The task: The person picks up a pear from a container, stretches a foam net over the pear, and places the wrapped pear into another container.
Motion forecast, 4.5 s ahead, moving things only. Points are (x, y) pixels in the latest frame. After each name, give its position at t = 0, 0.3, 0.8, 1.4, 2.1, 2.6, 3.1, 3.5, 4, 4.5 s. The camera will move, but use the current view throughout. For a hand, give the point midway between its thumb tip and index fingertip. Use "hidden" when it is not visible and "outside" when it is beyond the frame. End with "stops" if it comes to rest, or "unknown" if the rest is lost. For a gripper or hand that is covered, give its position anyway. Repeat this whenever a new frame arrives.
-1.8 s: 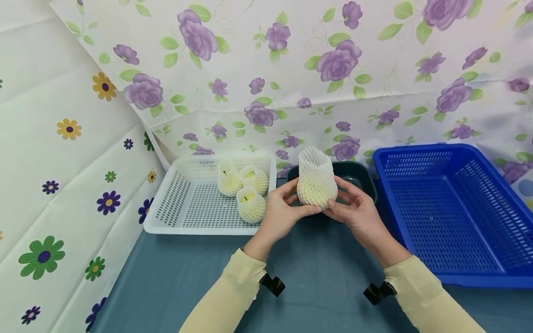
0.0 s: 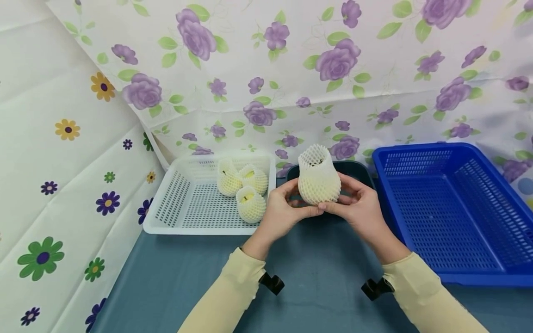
yellow pear in white foam net: (319, 179) (316, 179) (313, 183) (315, 186) (315, 183) (314, 183) (305, 185) (301, 186) (286, 183) (266, 178)
left hand: (312, 190) (307, 184) (304, 185) (305, 185) (307, 183) (302, 184) (304, 191) (302, 193) (287, 186) (266, 180)
right hand: (321, 187) (321, 188) (314, 194) (319, 182) (324, 179) (316, 185) (310, 190) (305, 193) (294, 190) (294, 184)

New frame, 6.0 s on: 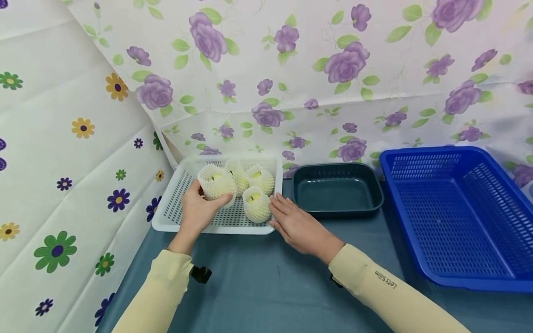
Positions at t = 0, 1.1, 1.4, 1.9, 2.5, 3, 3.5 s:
yellow pear in white foam net: (218, 184) (229, 195) (229, 197) (230, 202) (230, 202) (230, 202) (232, 206)
left hand: (222, 188) (231, 198) (231, 198) (234, 203) (234, 202) (223, 190) unknown

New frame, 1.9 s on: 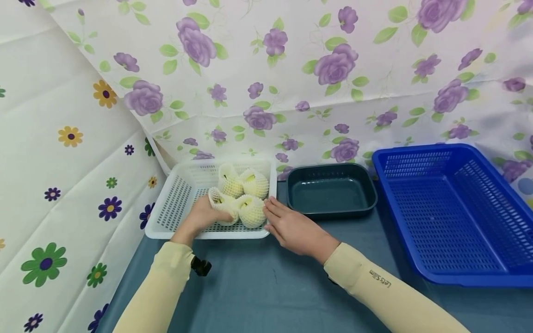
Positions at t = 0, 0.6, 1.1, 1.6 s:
left hand: (228, 206) (228, 206) (216, 194) unknown

